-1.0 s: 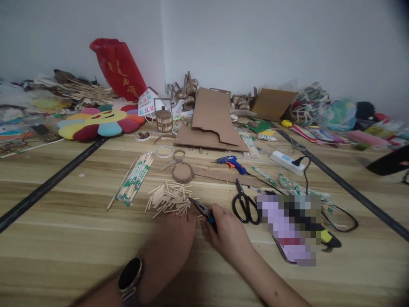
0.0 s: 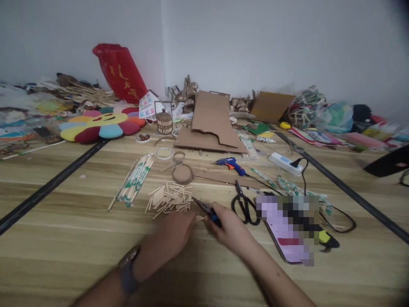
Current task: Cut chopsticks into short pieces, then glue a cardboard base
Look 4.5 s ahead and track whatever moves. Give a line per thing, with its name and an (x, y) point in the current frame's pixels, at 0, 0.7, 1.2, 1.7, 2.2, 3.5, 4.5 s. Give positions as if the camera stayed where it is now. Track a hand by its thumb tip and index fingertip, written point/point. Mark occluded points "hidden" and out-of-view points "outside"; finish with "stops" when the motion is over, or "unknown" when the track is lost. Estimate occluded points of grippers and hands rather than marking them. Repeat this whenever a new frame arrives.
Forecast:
blue-handled pliers: (210, 212) (222, 217) (213, 216) (207, 219) (217, 209) (215, 213) (235, 196)
short chopstick pieces: (199, 218) (196, 218) (197, 224) (194, 219) (194, 209) hidden hidden
wrapped pair of chopsticks: hidden hidden hidden hidden hidden (143, 166) (199, 177)
green-printed chopstick wrapper: hidden hidden hidden hidden hidden (140, 165) (200, 178)
left hand: (191, 219)/(196, 223) (198, 209)/(194, 223) (206, 219)/(203, 231) (204, 218)/(204, 223) (197, 207)/(198, 215) (145, 177)/(145, 182) (190, 202)/(187, 208)
right hand: (208, 218)/(209, 220) (209, 229)/(213, 227) (201, 224)/(204, 212) (195, 232)/(196, 209) (200, 216)/(205, 207) (205, 221)/(204, 216) (223, 193)/(224, 194)

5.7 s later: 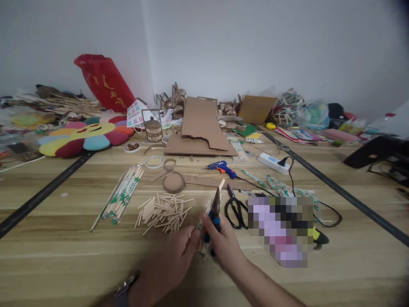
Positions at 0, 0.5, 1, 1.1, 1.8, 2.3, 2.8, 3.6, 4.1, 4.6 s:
blue-handled pliers: (214, 219) (200, 246) (252, 226) (282, 203) (210, 223) (222, 208) (211, 205) (215, 210) (208, 214) (201, 222)
wrapped pair of chopsticks: (213, 203) (212, 227) (212, 227) (212, 227) (212, 227) (212, 227) (201, 214) (206, 201) stops
green-printed chopstick wrapper: (208, 211) (207, 288) (320, 287) (325, 253) (336, 228) stops
bare wooden chopstick: hidden (185, 241) (166, 205) (178, 213) (190, 231) (216, 207) (205, 202) (209, 202) (197, 200) (179, 198)
bare wooden chopstick: hidden (183, 242) (166, 207) (178, 215) (189, 235) (214, 213) (201, 205) stops
left hand: (200, 230)/(196, 250) (178, 205)/(183, 221) (142, 185)/(144, 194) (153, 188)/(155, 196) (168, 197)/(171, 207) (192, 235)/(198, 241) (194, 244)/(207, 242) (194, 221)/(190, 237) (198, 224)/(198, 237) (189, 216)/(192, 223)
right hand: (204, 212)/(208, 225) (192, 264)/(204, 259) (243, 230)/(250, 237) (269, 205)/(274, 213) (204, 232)/(208, 236) (211, 218)/(223, 223) (201, 210)/(210, 216) (201, 211)/(210, 221) (194, 219)/(196, 219) (188, 239)/(188, 215)

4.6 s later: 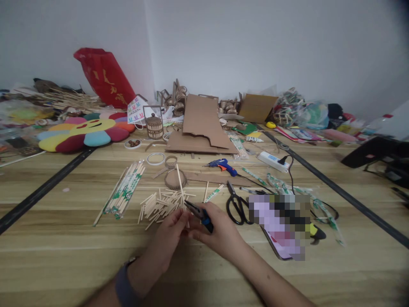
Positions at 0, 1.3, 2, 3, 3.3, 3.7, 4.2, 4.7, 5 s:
blue-handled pliers: (203, 217) (197, 222) (200, 218) (206, 225) (204, 226) stops
bare wooden chopstick: (182, 194) (176, 185) (184, 191) (200, 203) (201, 205) (202, 206) (203, 206) stops
left hand: (192, 211)/(194, 219) (188, 207)/(189, 214) (194, 213)/(197, 217) (198, 223)/(202, 236) (199, 227)/(203, 237) (200, 228)/(205, 238) (199, 229)/(201, 245) (198, 228)/(202, 242) (196, 227)/(192, 249)
right hand: (191, 234)/(191, 211) (196, 241)/(190, 225) (192, 231)/(194, 218) (211, 245)/(205, 239) (211, 246)/(202, 239) (211, 247)/(201, 240) (211, 244)/(201, 240) stops

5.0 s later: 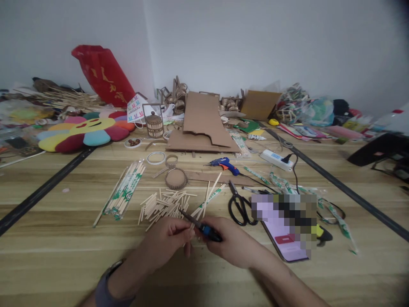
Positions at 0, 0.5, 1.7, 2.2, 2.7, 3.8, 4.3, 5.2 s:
blue-handled pliers: (204, 229) (205, 226) (214, 211) (207, 215) (219, 214) (201, 222) (199, 223) (211, 224)
bare wooden chopstick: (206, 206) (204, 202) (191, 187) (219, 210) (216, 213) (191, 204) (194, 204) (190, 199)
left hand: (198, 229)/(194, 252) (195, 225)/(198, 238) (182, 207)/(182, 220) (186, 228)/(191, 230) (193, 213)/(191, 228) (197, 220)/(195, 227) (197, 225)/(198, 227) (191, 215)/(192, 223)
right hand: (212, 244)/(204, 241) (211, 245)/(202, 239) (208, 218)/(205, 216) (205, 220)/(203, 216) (207, 218)/(211, 221) (193, 235)/(193, 207) (192, 238)/(192, 208) (205, 236)/(202, 233)

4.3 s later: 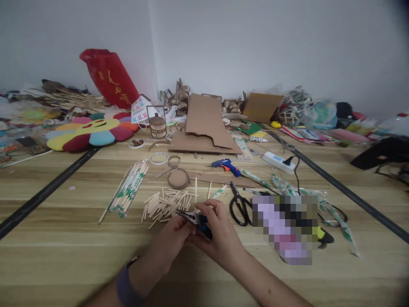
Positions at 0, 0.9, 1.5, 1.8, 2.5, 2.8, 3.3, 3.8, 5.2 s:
blue-handled pliers: (201, 222) (212, 223) (209, 227) (209, 228) (207, 227) (206, 225) (208, 227) (218, 212) (209, 221)
bare wooden chopstick: (196, 203) (192, 198) (205, 209) (205, 209) (206, 209) (204, 208) (205, 209) (189, 190) (198, 232)
left hand: (198, 224)/(199, 226) (193, 213)/(194, 222) (200, 227)/(201, 242) (201, 228)/(200, 247) (199, 227)/(197, 247) (198, 224)/(195, 243) (198, 222)/(197, 240) (187, 207)/(189, 219) (204, 223)/(200, 238)
right hand: (194, 237)/(194, 207) (207, 234)/(203, 232) (203, 242)/(198, 239) (205, 243)/(199, 239) (204, 238)/(200, 240) (204, 240)/(199, 236) (207, 241)/(203, 238) (211, 218)/(207, 217) (206, 229)/(193, 213)

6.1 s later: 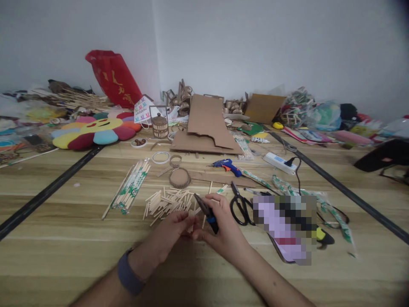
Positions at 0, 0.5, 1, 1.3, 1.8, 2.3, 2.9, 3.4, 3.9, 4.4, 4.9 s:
blue-handled pliers: (210, 216) (202, 217) (216, 219) (212, 225) (211, 227) (210, 227) (206, 224) (207, 226) (205, 221) (206, 214) (219, 212)
bare wooden chopstick: (195, 219) (193, 220) (188, 210) (192, 221) (196, 223) (196, 222) (192, 218) (193, 219) (191, 215) (195, 220) (190, 215)
left hand: (201, 216)/(199, 227) (202, 222)/(201, 230) (196, 212)/(193, 224) (201, 221)/(201, 232) (204, 227)/(203, 238) (204, 226)/(201, 239) (197, 219)/(193, 234) (197, 218)/(195, 236) (196, 214)/(194, 229) (195, 225)/(197, 229) (195, 213)/(194, 227)
right hand: (193, 229)/(196, 201) (195, 234)/(194, 203) (211, 226)/(210, 229) (207, 237)/(204, 237) (206, 240)/(204, 240) (207, 245)/(205, 240) (201, 238)/(197, 234) (203, 240)/(200, 236) (199, 232)/(197, 229) (205, 219)/(202, 215) (205, 215)/(210, 220)

